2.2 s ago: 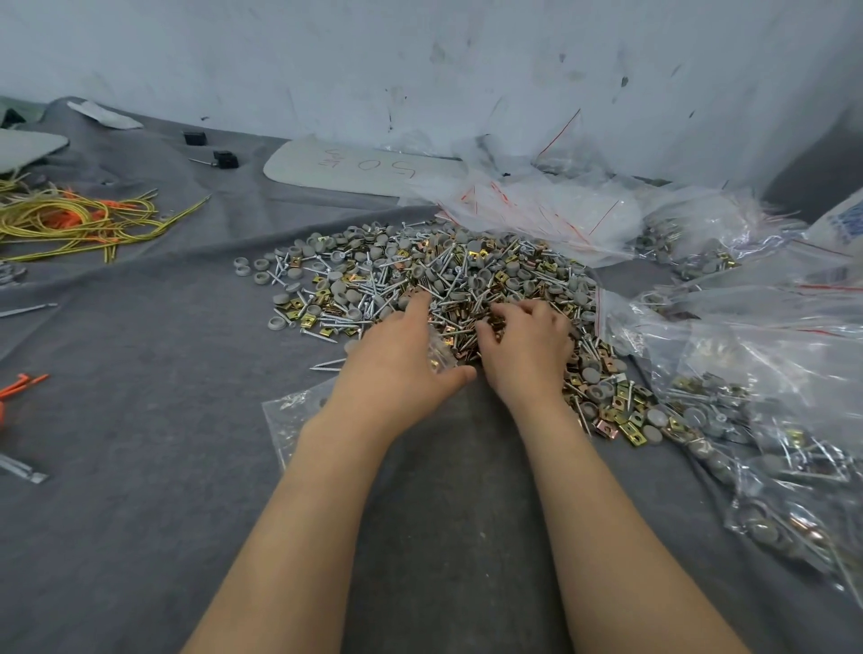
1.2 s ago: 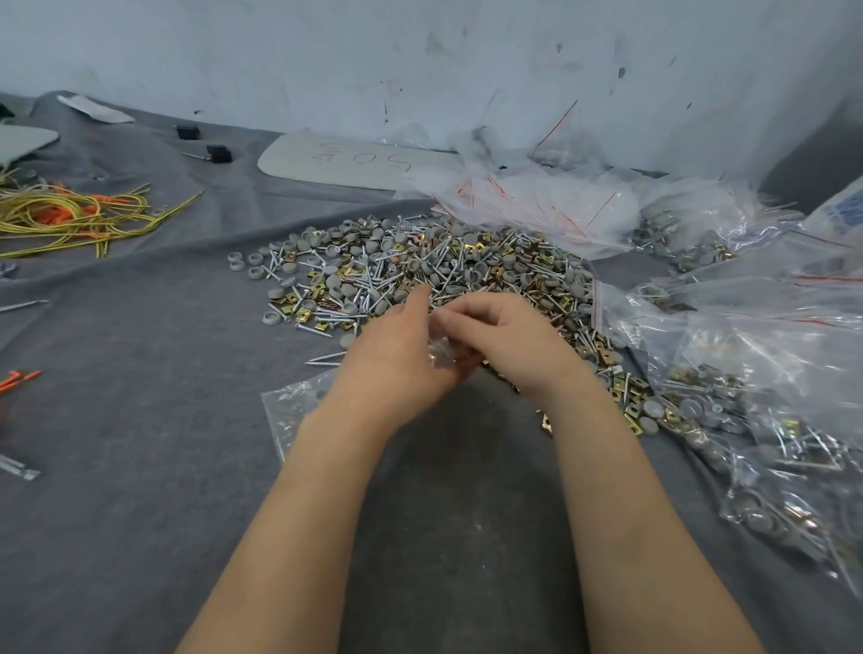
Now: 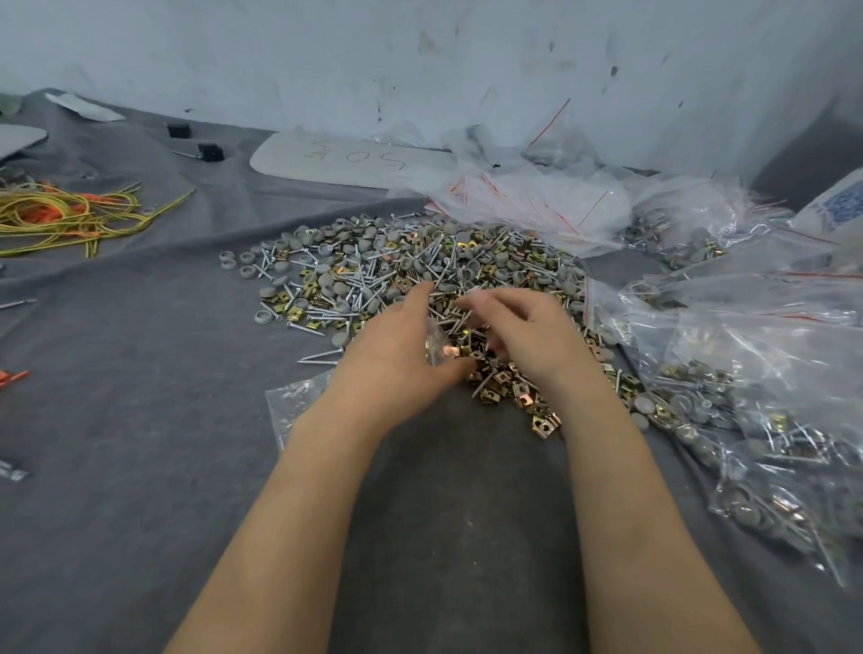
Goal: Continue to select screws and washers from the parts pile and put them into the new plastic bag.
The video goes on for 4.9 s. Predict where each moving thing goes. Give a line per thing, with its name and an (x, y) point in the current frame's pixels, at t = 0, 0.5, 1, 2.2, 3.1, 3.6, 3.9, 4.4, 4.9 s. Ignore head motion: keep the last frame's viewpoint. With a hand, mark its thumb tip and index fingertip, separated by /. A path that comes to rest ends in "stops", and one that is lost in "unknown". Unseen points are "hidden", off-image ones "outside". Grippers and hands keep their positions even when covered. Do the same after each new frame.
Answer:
small clear zip bag: (353, 391) (355, 392) (356, 391) (354, 394) (357, 397) (356, 422) stops
small brass clip nut: hidden hidden hidden hidden (486, 318) (461, 315) (448, 298) (483, 304) (513, 309)
left hand: (474, 356)/(434, 273) (479, 360)/(433, 273) (479, 360)/(436, 275) (479, 370)/(437, 289) (488, 382)/(445, 299) (470, 325)/(474, 296) (454, 306)/(457, 292) (488, 325)/(473, 261) (539, 368)/(520, 296)
right hand: (467, 294)/(453, 307) (515, 341)/(522, 345) (494, 293)/(483, 302) (471, 349)/(468, 350) (494, 316)/(480, 309) (463, 316)/(469, 307) (452, 302)/(452, 295) (473, 299)/(471, 287) (512, 309)/(504, 298)

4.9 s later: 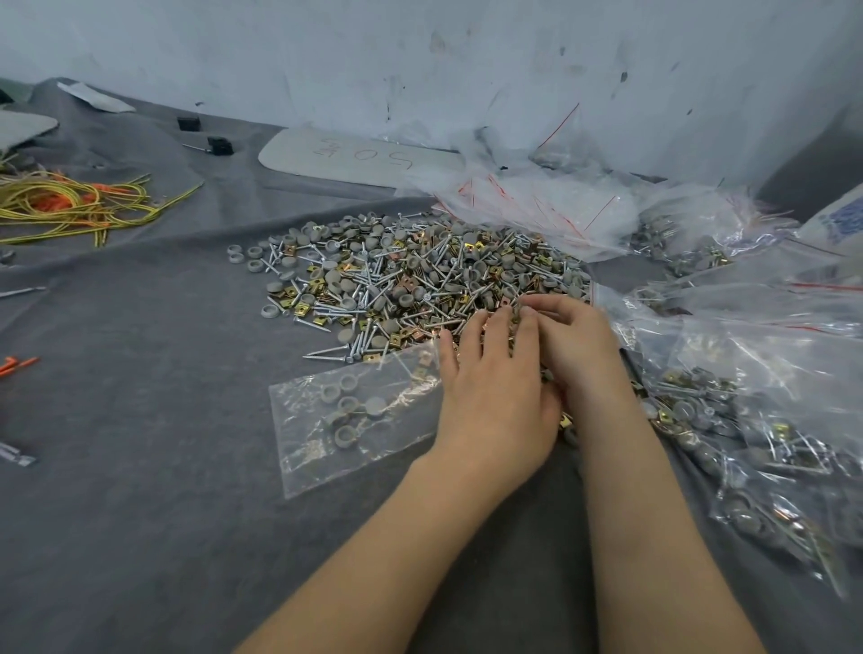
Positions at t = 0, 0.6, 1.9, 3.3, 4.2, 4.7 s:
small brass clip nut: (519, 310) (501, 328) stops
left hand: (544, 370)/(527, 298) (498, 330)/(496, 315) (496, 330)/(504, 314) (529, 377)/(486, 293) (506, 419)/(454, 307) (507, 396)/(459, 308)
right hand: (518, 310)/(511, 299) (499, 332)/(493, 326) (502, 329)/(496, 320) (513, 321)/(507, 312) (507, 316)/(510, 317) (506, 317)/(509, 317)

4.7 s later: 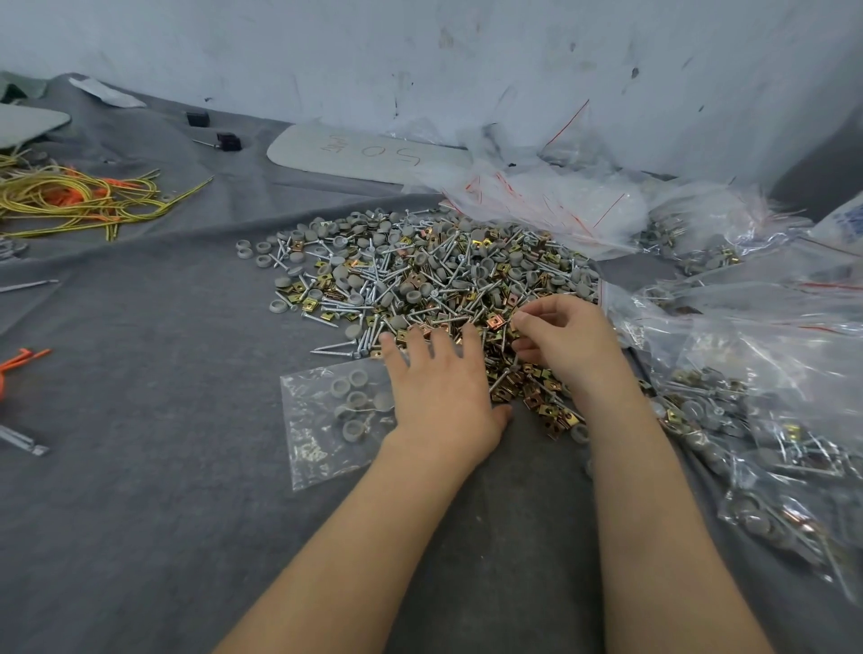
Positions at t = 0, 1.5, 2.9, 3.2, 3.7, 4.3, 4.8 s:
small clear zip bag: (364, 413) (393, 343) (387, 342) stops
small brass clip nut: (511, 320) (508, 289) hidden hidden hidden hidden hidden
left hand: (514, 394)/(466, 305) (491, 329)/(458, 259) (476, 308)/(432, 250) (481, 313)/(433, 253) (477, 308)/(432, 248) (476, 307)/(432, 249) (484, 319)/(439, 257)
right hand: (514, 314)/(516, 315) (510, 287)/(518, 280) (469, 350)/(484, 344) (489, 317)/(493, 322) (480, 319)/(481, 323) (474, 361)/(473, 345) (484, 306)/(492, 301)

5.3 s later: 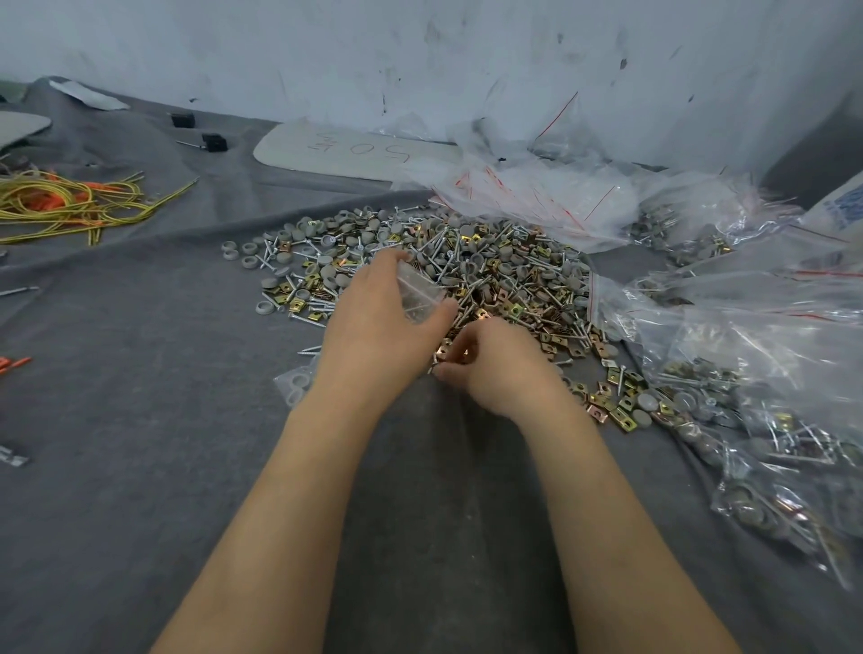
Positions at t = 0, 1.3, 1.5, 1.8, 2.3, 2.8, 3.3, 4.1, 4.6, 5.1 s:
small clear zip bag: (368, 338) (377, 349) (378, 350) (370, 339) (378, 354) (380, 349) (381, 349) (378, 340) (377, 340) (383, 354)
left hand: (454, 297)/(409, 246) (473, 318)/(429, 263) (474, 324)/(437, 276) (456, 296)/(408, 244) (474, 325)/(434, 267) (471, 315)/(426, 253) (473, 320)/(428, 258) (467, 305)/(419, 245) (468, 307)/(418, 246) (476, 329)/(433, 256)
right hand: (433, 367)/(447, 365) (474, 288)/(488, 283) (456, 280)/(446, 281) (450, 355)/(463, 348) (463, 283)/(464, 280) (463, 331)/(487, 321) (481, 311)/(485, 320) (476, 308)/(479, 307) (489, 319)/(485, 309) (463, 292)/(464, 292)

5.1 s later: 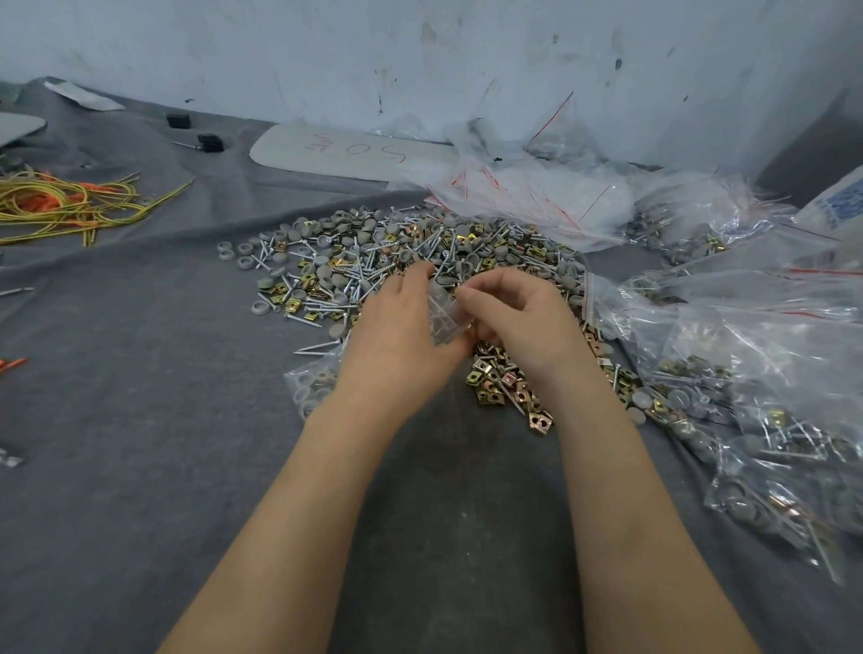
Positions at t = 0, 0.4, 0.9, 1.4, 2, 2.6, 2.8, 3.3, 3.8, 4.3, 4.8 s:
small clear zip bag: (379, 353) (379, 352) (379, 352) (384, 362) (386, 377) (383, 362) stops
left hand: (471, 327)/(428, 255) (470, 319)/(424, 249) (469, 317)/(423, 247) (498, 347)/(428, 246) (498, 388)/(437, 271) (480, 337)/(422, 254) (481, 339)/(426, 261) (484, 344)/(432, 268) stops
right hand: (458, 291)/(459, 291) (484, 341)/(490, 334) (488, 335)/(491, 322) (510, 287)/(508, 279) (500, 284)/(514, 275) (502, 367)/(511, 359) (497, 368)/(504, 366) (503, 290)/(511, 278) (479, 390)/(495, 383) (492, 373)/(517, 371) (482, 349)/(490, 368)

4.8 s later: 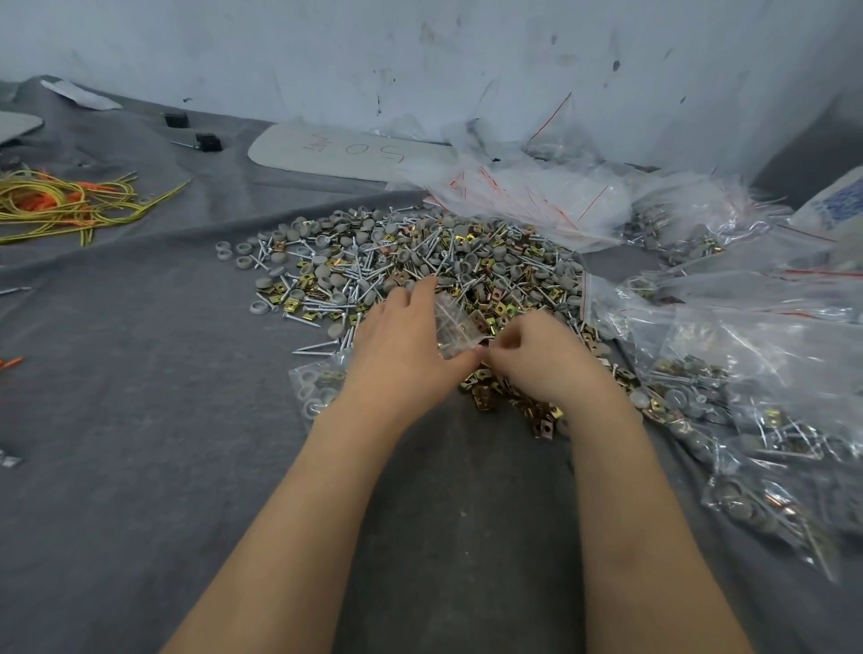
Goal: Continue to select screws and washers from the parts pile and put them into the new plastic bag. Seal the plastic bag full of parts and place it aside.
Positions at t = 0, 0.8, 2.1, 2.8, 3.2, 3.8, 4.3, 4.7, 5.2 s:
small clear zip bag: (387, 364) (388, 365) (396, 391) (395, 391) (421, 336) (495, 263) (489, 285) (491, 288) (494, 275)
left hand: (483, 346)/(432, 267) (488, 344)/(438, 268) (336, 223)/(337, 216) (500, 397)/(453, 280) (483, 306)/(409, 216) (490, 191)/(500, 208) (510, 187)/(516, 201) (512, 195)/(515, 210) (473, 183)/(476, 197)
right hand: (480, 349)/(488, 367) (508, 388)/(518, 390) (472, 357)/(482, 369) (460, 327)/(459, 354) (440, 268)/(446, 270) (534, 217)/(565, 132) (493, 205)/(490, 206) (500, 202)/(506, 211) (561, 235)/(563, 244)

